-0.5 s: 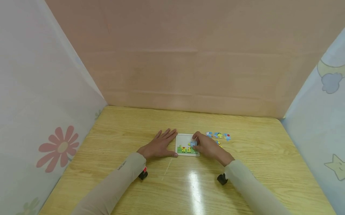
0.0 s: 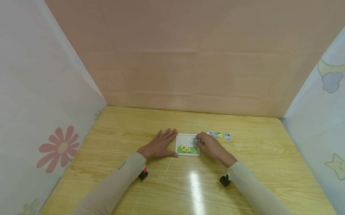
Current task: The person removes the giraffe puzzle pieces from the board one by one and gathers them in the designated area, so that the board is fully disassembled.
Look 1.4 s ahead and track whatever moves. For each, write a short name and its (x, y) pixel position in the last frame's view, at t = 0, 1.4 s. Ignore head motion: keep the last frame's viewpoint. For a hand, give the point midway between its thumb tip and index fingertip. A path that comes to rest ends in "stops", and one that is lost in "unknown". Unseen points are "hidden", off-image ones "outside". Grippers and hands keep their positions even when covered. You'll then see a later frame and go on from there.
light blue puzzle piece: (197, 140) (227, 142)
right hand: (198, 145) (232, 144)

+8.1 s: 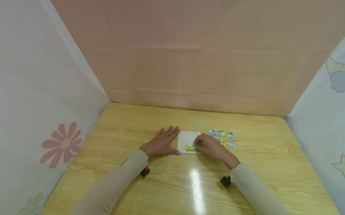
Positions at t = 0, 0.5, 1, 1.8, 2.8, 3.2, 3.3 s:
yellow and green giraffe legs puzzle piece: (189, 148) (188, 148) (188, 148) (188, 148) (213, 149) (220, 149) (221, 151)
right hand: (198, 148) (193, 150) (193, 150) (193, 149) (219, 152) (227, 152) (229, 152)

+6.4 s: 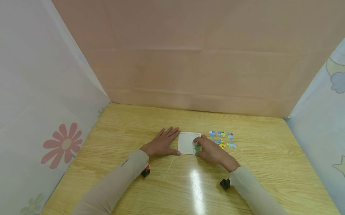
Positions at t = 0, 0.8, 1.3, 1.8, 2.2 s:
green puzzle piece with a pale blue top: (197, 148) (196, 149) (202, 151) (221, 151) (232, 154)
right hand: (198, 151) (199, 149) (206, 150) (224, 150) (236, 152)

